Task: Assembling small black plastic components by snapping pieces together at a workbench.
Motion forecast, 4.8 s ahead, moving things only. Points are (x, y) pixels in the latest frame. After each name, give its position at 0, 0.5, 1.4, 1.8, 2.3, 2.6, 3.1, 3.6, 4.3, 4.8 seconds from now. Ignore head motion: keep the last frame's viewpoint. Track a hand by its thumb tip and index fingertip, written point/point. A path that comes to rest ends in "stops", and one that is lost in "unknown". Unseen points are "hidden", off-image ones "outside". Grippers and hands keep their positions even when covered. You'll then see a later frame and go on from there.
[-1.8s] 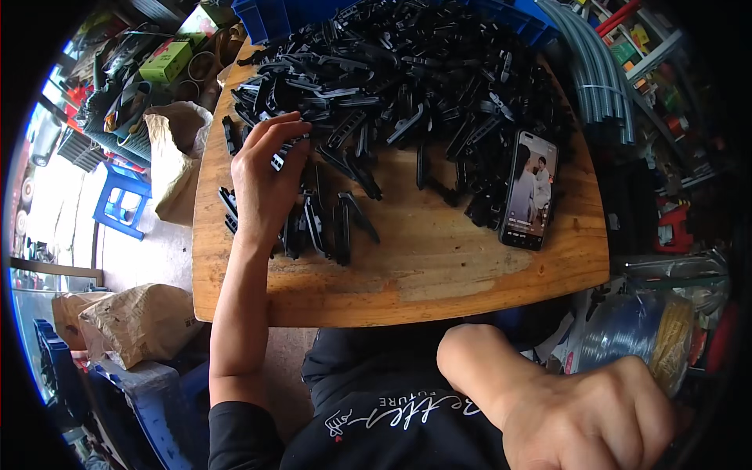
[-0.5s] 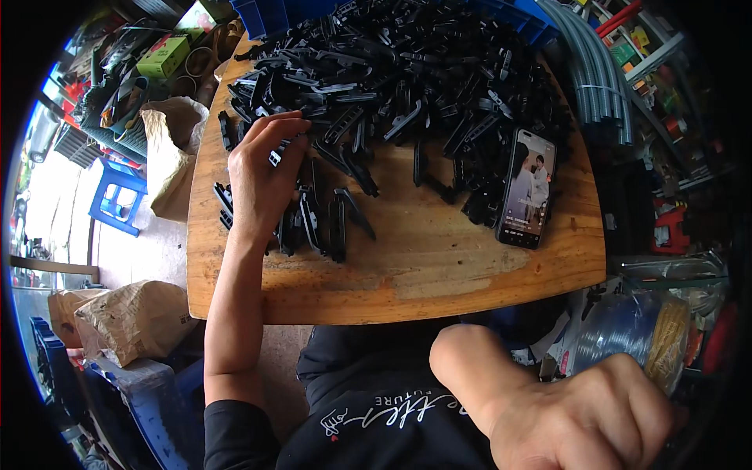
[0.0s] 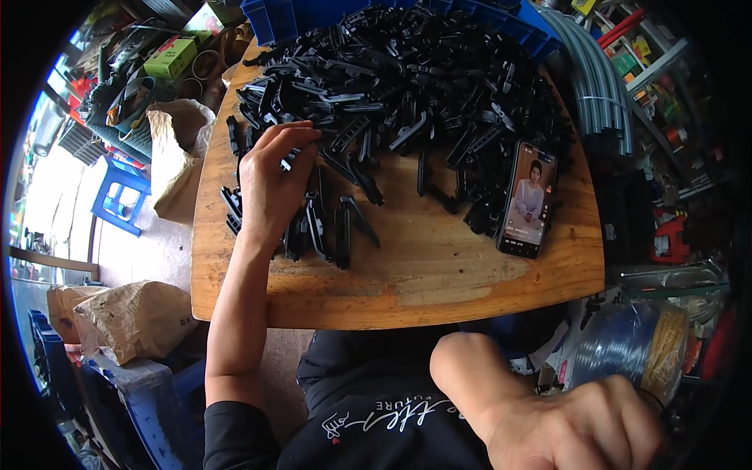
left hand: (309, 146)/(315, 131) (310, 145)/(316, 129) (314, 147)/(318, 134) (315, 147)/(319, 134) (338, 161)/(348, 146) (395, 222)/(405, 209) (411, 230)/(421, 205) (400, 210)/(415, 198) (371, 172)/(393, 190) (162, 219)/(144, 204)
right hand: outside outside/(604, 468) outside outside/(605, 469) (569, 233)/(514, 289) (528, 213)/(480, 257) (521, 243)/(454, 255) (403, 277)/(405, 258) (382, 279)/(399, 267) unknown

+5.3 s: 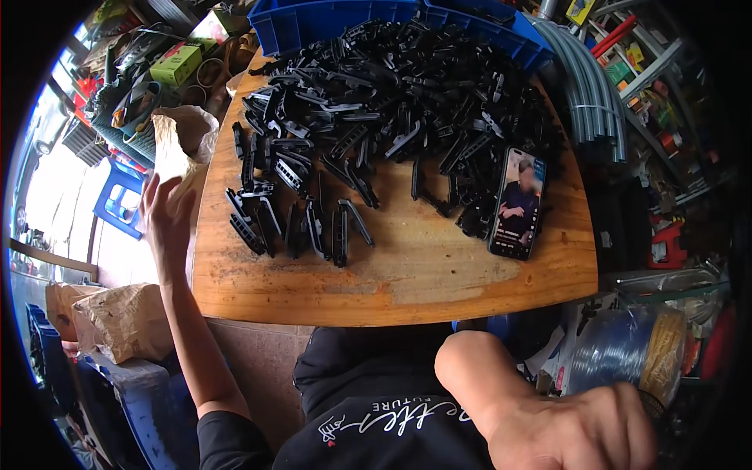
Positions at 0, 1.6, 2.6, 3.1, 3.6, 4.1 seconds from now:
left hand: (185, 193)/(177, 176) (345, 174)/(349, 164) (343, 177)/(348, 167) (346, 180)/(353, 171) (393, 220)/(404, 209) (395, 222)/(405, 212)
right hand: outside (504, 453)/(507, 469) (464, 439)/outside (534, 216)/(466, 271) (502, 197)/(455, 245) (495, 209)/(445, 249)

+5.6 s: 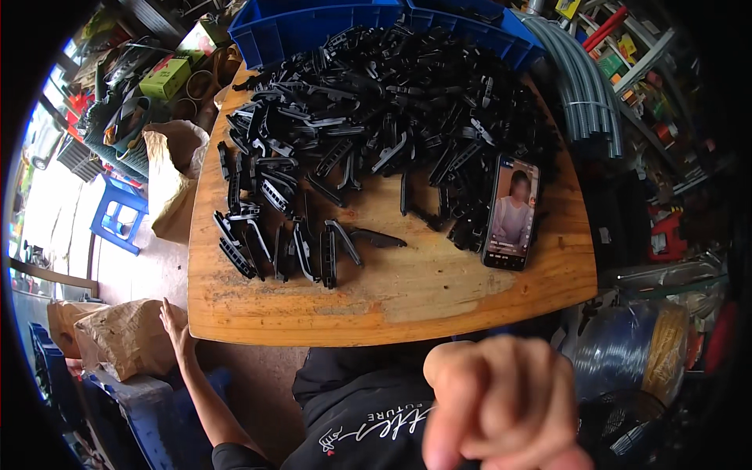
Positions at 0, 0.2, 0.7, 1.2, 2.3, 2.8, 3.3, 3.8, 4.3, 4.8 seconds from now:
left hand: (181, 314)/(167, 302) (187, 296)/(189, 296) (145, 213)/(149, 199) (368, 213)/(376, 209) (369, 208)/(367, 206) stops
right hand: outside/(497, 453) outside outside (661, 423)/outside (663, 413)/outside outside (651, 442)/outside outside outside outside

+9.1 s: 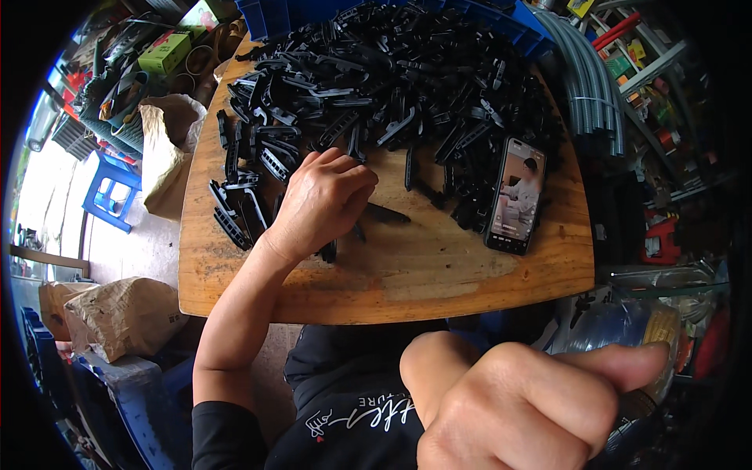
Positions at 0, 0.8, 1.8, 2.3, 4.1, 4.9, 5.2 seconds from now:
left hand: (367, 188)/(364, 185) (365, 189)/(368, 184) (393, 229)/(404, 206) (387, 206)/(388, 197) (235, 104)/(233, 103) (257, 120)/(258, 115) (254, 123)/(256, 117)
right hand: (673, 328)/(564, 433) (691, 369)/(563, 448) (509, 197)/(460, 254) (500, 184)/(456, 234) outside outside outside

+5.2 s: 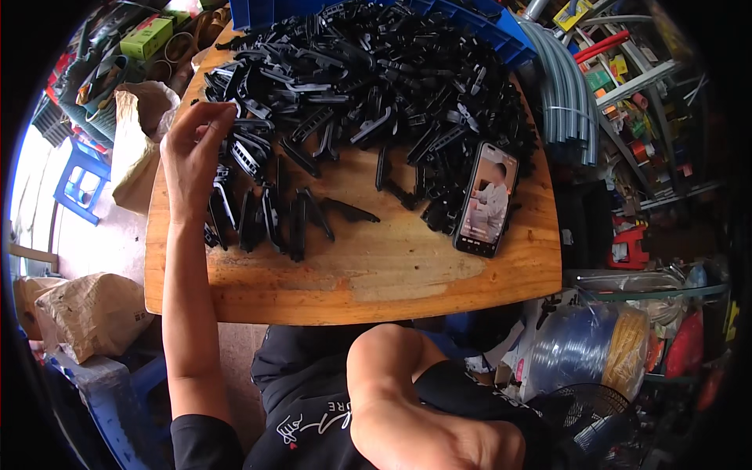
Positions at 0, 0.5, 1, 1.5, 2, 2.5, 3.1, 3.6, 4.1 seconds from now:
left hand: (228, 114)/(230, 108) (236, 112)/(233, 111) (241, 116)/(239, 116) (243, 115)/(239, 113) (243, 117)/(240, 115) (244, 117)/(240, 117) (245, 119)/(244, 117) (238, 112)/(246, 120) unknown
right hand: outside outside (594, 460)/outside outside (619, 438)/(494, 463) (628, 438)/(491, 462) (557, 339)/(435, 403) (470, 202)/(406, 268) (400, 309)/(353, 312)

